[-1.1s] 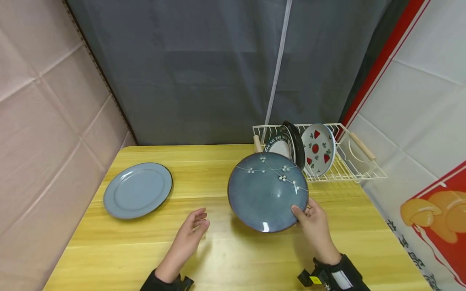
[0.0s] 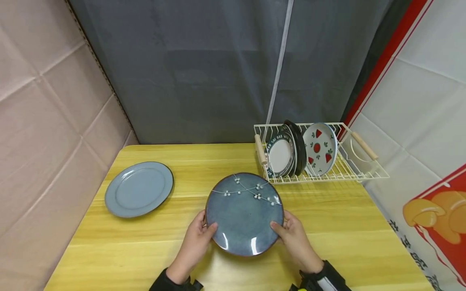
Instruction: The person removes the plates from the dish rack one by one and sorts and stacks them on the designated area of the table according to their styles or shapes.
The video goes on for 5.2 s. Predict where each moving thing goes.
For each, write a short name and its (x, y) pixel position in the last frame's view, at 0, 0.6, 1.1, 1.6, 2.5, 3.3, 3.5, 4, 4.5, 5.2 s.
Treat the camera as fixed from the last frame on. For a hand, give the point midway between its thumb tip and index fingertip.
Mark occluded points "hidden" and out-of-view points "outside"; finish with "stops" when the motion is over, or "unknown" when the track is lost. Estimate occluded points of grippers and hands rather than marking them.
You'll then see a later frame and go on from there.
dark blue plate with white blossoms: (245, 214) (241, 216) (233, 211) (196, 194) (141, 189) stops
left hand: (216, 217) (213, 220) (205, 218) (173, 211) (126, 209) (122, 207) (119, 208) stops
right hand: (273, 219) (271, 218) (279, 214) (294, 206) stops

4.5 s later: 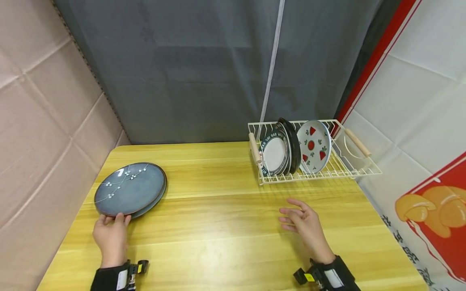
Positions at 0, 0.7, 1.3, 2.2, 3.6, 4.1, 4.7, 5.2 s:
white watermelon-pattern plate: (313, 146) (313, 146) (313, 146) (313, 146) (313, 147) (313, 147) (336, 131) (347, 133)
left hand: (111, 215) (112, 215) (147, 207) (187, 218) (189, 224) (187, 225) (190, 223) (192, 222)
right hand: (290, 207) (289, 206) (295, 199) (338, 160) (334, 153) (335, 153) (364, 140) (378, 151)

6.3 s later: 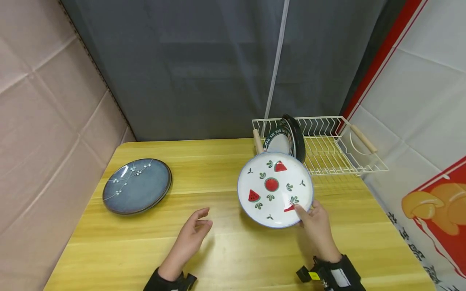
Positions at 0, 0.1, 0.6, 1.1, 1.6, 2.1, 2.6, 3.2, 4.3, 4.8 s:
white watermelon-pattern plate: (275, 189) (268, 194) (247, 208) (244, 212) (240, 212) (235, 208) (182, 186) (137, 187) (133, 187) (131, 188)
left hand: (211, 216) (212, 216) (217, 216) (215, 220) (212, 220) (207, 217) (161, 209) (124, 207) (126, 210) (115, 212)
right hand: (302, 203) (296, 206) (275, 217) (271, 218) (268, 216) (270, 213) (277, 211) (281, 211) stops

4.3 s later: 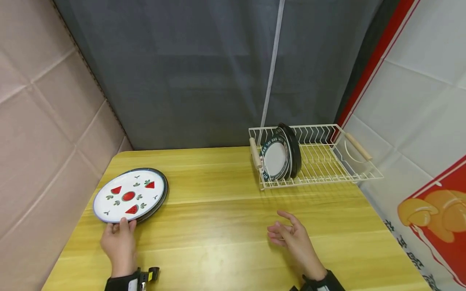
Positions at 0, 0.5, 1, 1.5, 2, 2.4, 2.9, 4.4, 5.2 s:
cream plate with dark red rim: (295, 150) (295, 150) (295, 150) (295, 150) (295, 150) (295, 150) (294, 149) (303, 140) (338, 131)
left hand: (121, 220) (110, 222) (143, 212) (175, 217) (188, 223) (196, 223) (200, 224) stops
right hand: (279, 220) (278, 219) (280, 218) (289, 205) (312, 169) (315, 150) (302, 148) (320, 140) (370, 139)

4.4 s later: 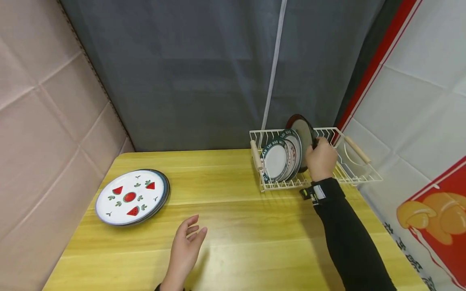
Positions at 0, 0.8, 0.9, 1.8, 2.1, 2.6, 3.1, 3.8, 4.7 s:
cream plate with dark red rim: (303, 142) (336, 133) (338, 135) (261, 198) (248, 215) (244, 220) (245, 219) (245, 218) (228, 206)
left hand: (202, 224) (201, 221) (202, 220) (215, 217) (221, 218) (219, 222) (220, 224) (218, 224) (206, 217)
right hand: (319, 143) (367, 142) (370, 146) (292, 199) (277, 212) (272, 217) (273, 220) (272, 217) (282, 209)

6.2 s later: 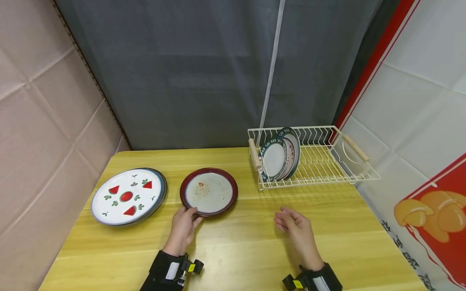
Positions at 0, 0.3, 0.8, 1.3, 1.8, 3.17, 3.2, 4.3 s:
white plate with green lettered rim: (293, 150) (293, 150) (293, 150) (293, 150) (293, 150) (294, 149) (295, 149) (330, 138)
left hand: (193, 206) (186, 208) (187, 209) (197, 216) (205, 221) (207, 224) stops
right hand: (285, 211) (283, 212) (284, 211) (293, 200) (308, 166) (307, 155) (308, 155) (359, 148)

